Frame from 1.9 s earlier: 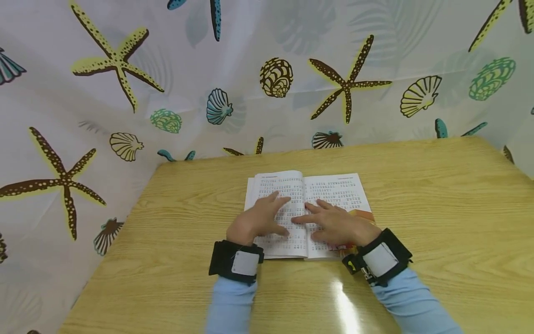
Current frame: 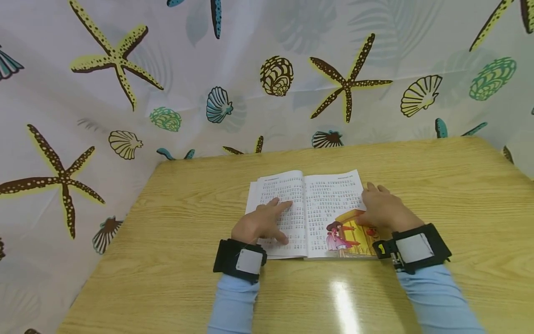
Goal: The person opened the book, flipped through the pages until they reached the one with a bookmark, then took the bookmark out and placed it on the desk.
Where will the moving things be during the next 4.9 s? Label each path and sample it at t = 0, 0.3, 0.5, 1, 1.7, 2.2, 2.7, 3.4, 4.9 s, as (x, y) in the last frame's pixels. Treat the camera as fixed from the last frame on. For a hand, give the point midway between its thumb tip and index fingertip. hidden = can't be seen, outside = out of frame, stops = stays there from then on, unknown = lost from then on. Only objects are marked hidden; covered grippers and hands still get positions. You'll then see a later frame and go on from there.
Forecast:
right hand: (356, 207) (356, 201) (359, 201) (357, 210) (340, 198) (310, 206) (298, 225) (300, 225) (358, 207)

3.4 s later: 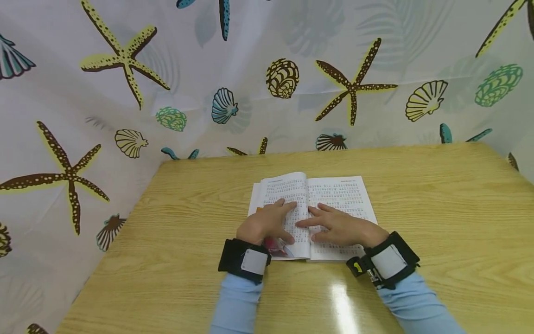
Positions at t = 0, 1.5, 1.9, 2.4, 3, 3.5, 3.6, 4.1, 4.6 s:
right hand: (303, 226) (361, 210) (360, 206) (355, 197) (310, 215) (304, 225) stops

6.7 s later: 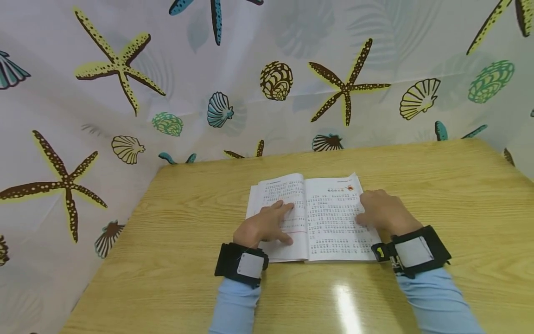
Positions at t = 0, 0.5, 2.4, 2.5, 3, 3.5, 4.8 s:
right hand: (356, 212) (356, 203) (299, 228) (298, 228) (299, 228) (304, 223) (361, 209)

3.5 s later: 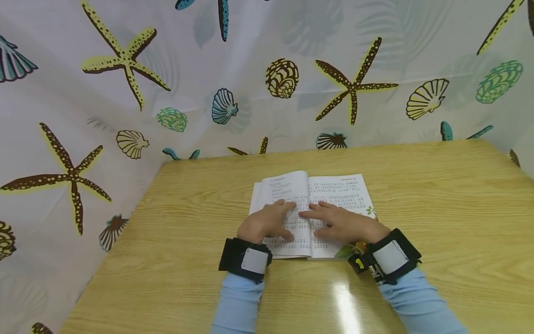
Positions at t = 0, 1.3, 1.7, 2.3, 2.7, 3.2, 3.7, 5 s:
right hand: (307, 221) (364, 209) (358, 204) (364, 211) (362, 208) (308, 227) (302, 233) (323, 220)

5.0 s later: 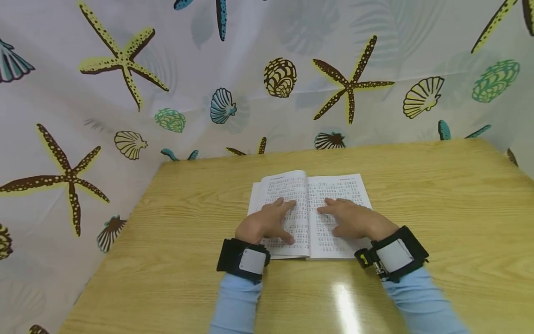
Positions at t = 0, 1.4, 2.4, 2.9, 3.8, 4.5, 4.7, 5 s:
right hand: (323, 218) (362, 203) (314, 223) (306, 227) (320, 221) (360, 206) (363, 210) (364, 214)

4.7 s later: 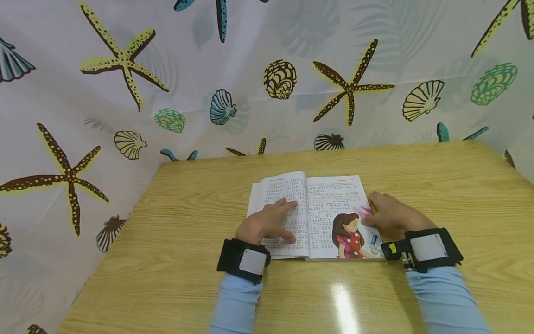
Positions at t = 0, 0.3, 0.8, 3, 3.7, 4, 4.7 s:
right hand: (361, 212) (363, 216) (359, 208) (303, 226) (351, 212) (357, 211) unknown

